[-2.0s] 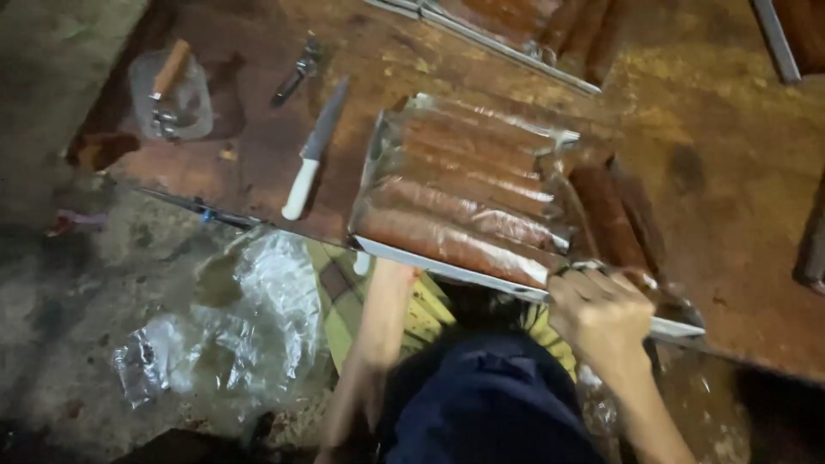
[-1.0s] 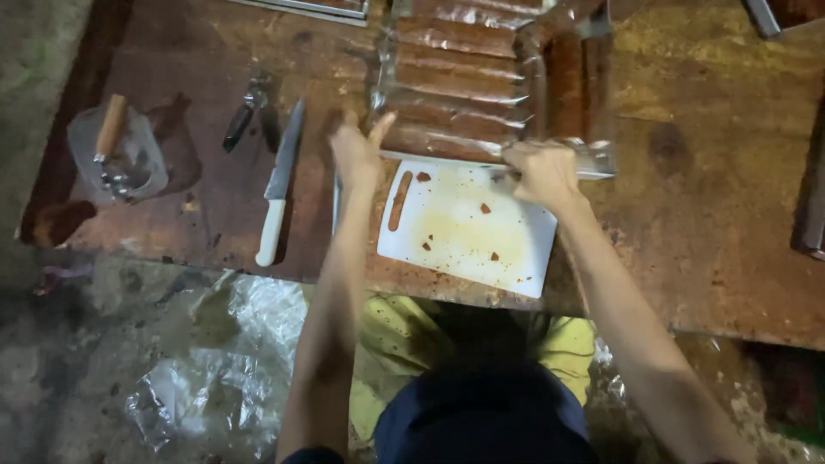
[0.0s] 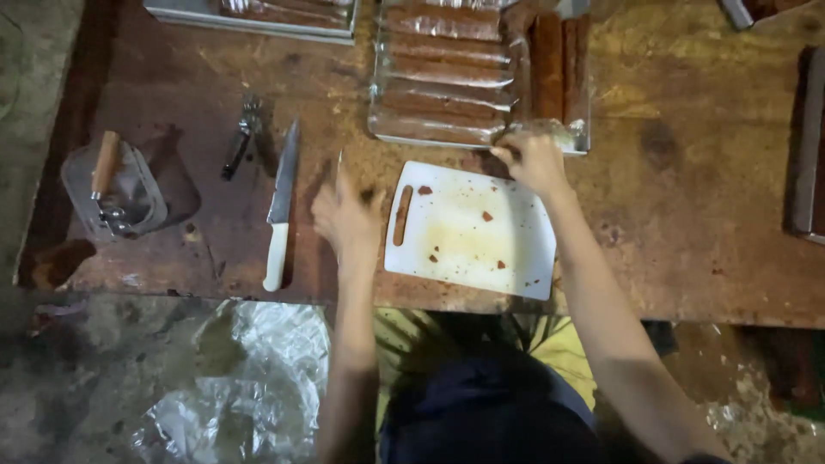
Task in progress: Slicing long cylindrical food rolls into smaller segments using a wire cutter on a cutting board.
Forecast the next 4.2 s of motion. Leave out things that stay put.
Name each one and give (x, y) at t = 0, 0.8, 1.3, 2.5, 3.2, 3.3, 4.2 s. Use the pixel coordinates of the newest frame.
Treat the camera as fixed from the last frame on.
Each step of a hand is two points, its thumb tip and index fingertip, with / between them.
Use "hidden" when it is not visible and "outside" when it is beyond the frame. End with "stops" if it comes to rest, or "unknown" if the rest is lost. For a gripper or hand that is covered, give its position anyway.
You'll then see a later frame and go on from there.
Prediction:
metal baking tray: (482, 45) (496, 73) stops
pair of plastic-wrapped brown rolls: (558, 67) (558, 67) (558, 67) (580, 60) (616, 124) stops
plastic-wrapped brown roll: (520, 80) (520, 80) (520, 80) (520, 80) (526, 97) (530, 102) (668, 125)
left hand: (383, 194)/(341, 165) (348, 230)/(323, 223) (346, 221)/(332, 220) stops
right hand: (493, 149)/(497, 147) (499, 175)/(502, 175) (500, 174)/(500, 167) (582, 78)/(573, 79) (510, 126)/(535, 100) (516, 125)/(527, 107) (458, 160)/(455, 100)

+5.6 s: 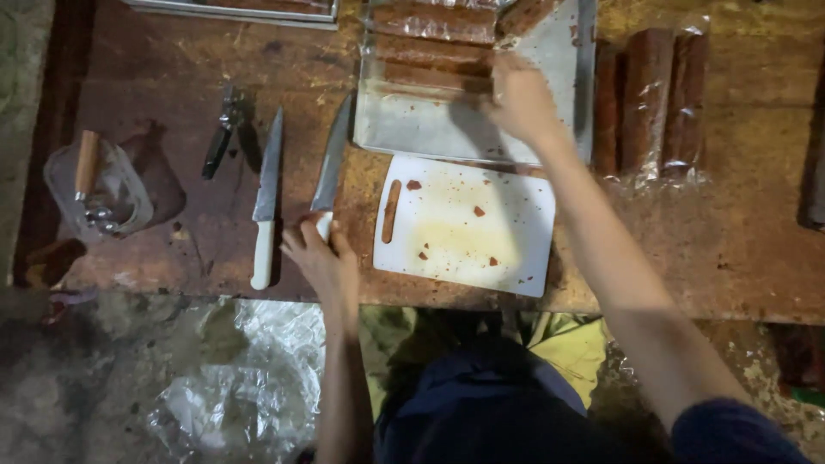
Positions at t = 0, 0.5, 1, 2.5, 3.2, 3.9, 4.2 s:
white-handled chef's knife: (327, 187) (324, 192) (324, 192) (324, 192) (324, 192) (413, 224) (427, 204)
brown food roll: (436, 80) (433, 129) (439, 228) (459, 228) (452, 230) (461, 236) (464, 236)
clear plastic wrapper: hidden (430, 119) (437, 213) (234, 291) (257, 370) stops
left hand: (332, 224)/(321, 225) (419, 234)/(406, 219) (440, 237)/(430, 234) (249, 368)/(242, 370) (294, 286)/(267, 276) (418, 278)/(403, 280) (427, 243)/(415, 255)
right hand: (488, 100)/(486, 64) (438, 193)/(461, 156) (450, 271)/(460, 242) (457, 260)/(454, 212) (446, 254)/(439, 213) (436, 257)/(436, 221) (437, 255)/(441, 223)

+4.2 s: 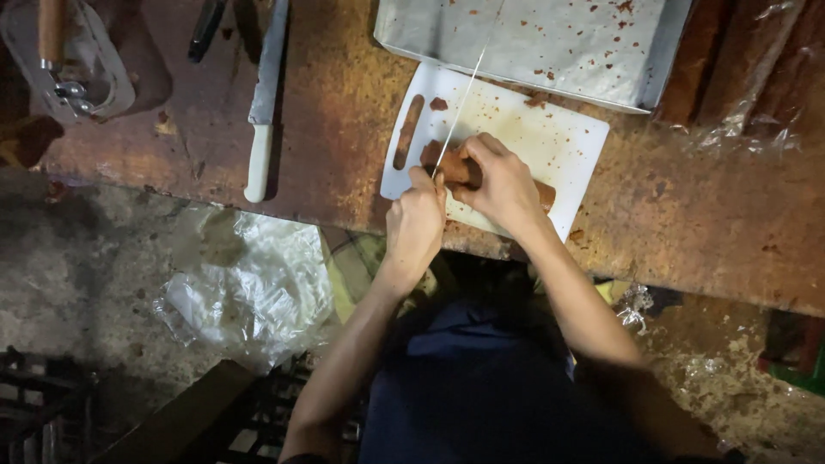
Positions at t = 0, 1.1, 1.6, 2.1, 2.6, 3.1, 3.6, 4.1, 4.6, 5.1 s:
white-handled chef's knife: (451, 133) (463, 136) (429, 219) (473, 147) (455, 198) (472, 170) (484, 172) (478, 191) (513, 165) (474, 218)
left hand: (444, 180)/(427, 191) (446, 202)/(430, 203) (415, 297)/(402, 284) (456, 210)/(436, 215) (432, 266)/(414, 258) (454, 231)/(436, 232) (463, 235)/(441, 228) (456, 247)/(441, 255) (491, 209)/(472, 211) (434, 282)/(436, 268)
right hand: (452, 194)/(463, 157) (466, 195)/(477, 158) (465, 187)/(478, 159) (477, 199)/(487, 167) (478, 194)/(492, 168) (492, 205)/(503, 169) (491, 202)/(508, 172) (501, 213)/(511, 177) (504, 205)/(517, 181) (509, 209)/(523, 181)

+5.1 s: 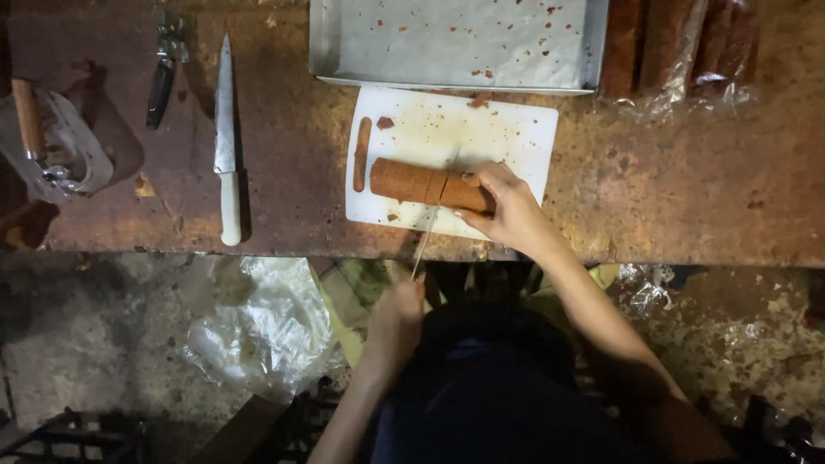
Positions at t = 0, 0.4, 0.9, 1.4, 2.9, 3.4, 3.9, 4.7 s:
white-handled chef's knife: (428, 229) (468, 172) (433, 258) (471, 189) (510, 176) (472, 227) (298, 176) (303, 178)
brown food roll: (438, 187) (435, 185) (440, 187) (442, 194) (448, 190) (446, 189) (429, 188) (507, 54)
left hand: (408, 297)/(409, 282) (457, 228)/(439, 229) (431, 317)/(411, 315) (461, 242)/(442, 246) (488, 232)/(469, 237) (453, 276)/(424, 268) (325, 214)/(294, 217) (477, 80)/(476, 40)
right hand: (458, 216)/(466, 186) (476, 218)/(484, 187) (474, 213)/(486, 189) (487, 224)/(495, 192) (500, 224)/(510, 198) (507, 221)/(516, 189) (474, 223)/(471, 172) (542, 76)/(555, 47)

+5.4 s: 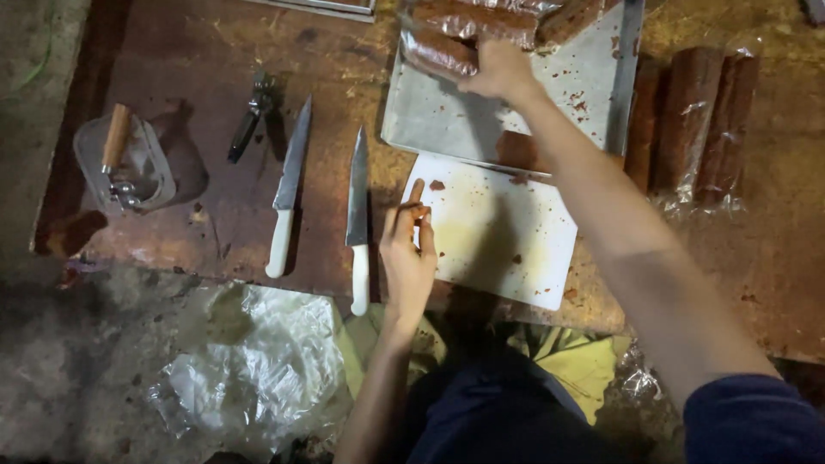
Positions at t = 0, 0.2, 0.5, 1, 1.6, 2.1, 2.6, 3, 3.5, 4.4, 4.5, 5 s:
white-handled chef's knife: (357, 222) (357, 222) (357, 222) (357, 222) (357, 222) (357, 222) (383, 232) (461, 197) (439, 251) (456, 242) (443, 271) (473, 221)
brown food roll: (458, 61) (463, 99) (481, 206) (496, 224) (482, 239) (494, 240) stops
clear plastic wrapper: (451, 58) (460, 97) (476, 214) (427, 249) (260, 352) (260, 361) stops
left hand: (424, 219)/(425, 214) (430, 222)/(407, 208) (480, 257)/(443, 201) (392, 254)/(408, 236) (276, 392)/(275, 399) (344, 287)/(317, 271) (408, 285)/(382, 267) (453, 244)/(440, 250) (431, 304)/(413, 308) (454, 285)/(437, 294) (444, 319)/(424, 327) (467, 280)/(448, 274)
right hand: (466, 90)/(470, 56) (477, 132)/(462, 94) (496, 216)/(462, 187) (503, 237)/(500, 219) (471, 262)/(473, 209) (469, 257)/(464, 217) (468, 259)/(466, 221) (463, 256)/(473, 224) (462, 252)/(473, 227) (478, 255)/(485, 227) (478, 254)/(485, 227) (493, 264)/(501, 230)

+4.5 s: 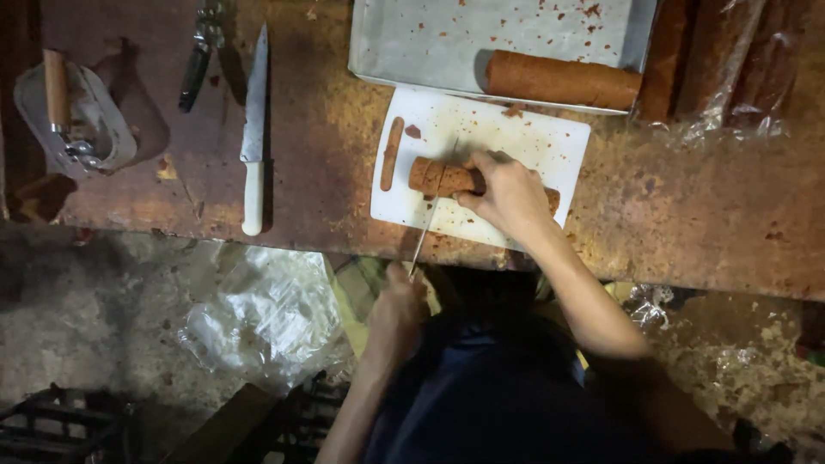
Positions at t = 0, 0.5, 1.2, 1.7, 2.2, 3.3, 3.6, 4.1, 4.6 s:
white-handled chef's knife: (425, 226) (458, 171) (450, 209) (454, 225) (477, 191) (488, 212) (463, 259) (543, 173) (464, 274)
left hand: (426, 277)/(407, 284) (449, 235)/(430, 229) (446, 262)/(427, 268) (446, 276)/(421, 270) (463, 243)/(441, 240) (472, 257)/(454, 276) (435, 315)/(425, 307) (518, 219)/(498, 222) (438, 327)/(433, 311)
right hand: (461, 206)/(470, 175) (478, 217)/(487, 177) (472, 205)/(487, 177) (495, 220)/(501, 176) (492, 214)/(504, 179) (506, 217)/(520, 188) (509, 218)/(524, 186) (520, 228)/(534, 206) (519, 224)/(533, 206)

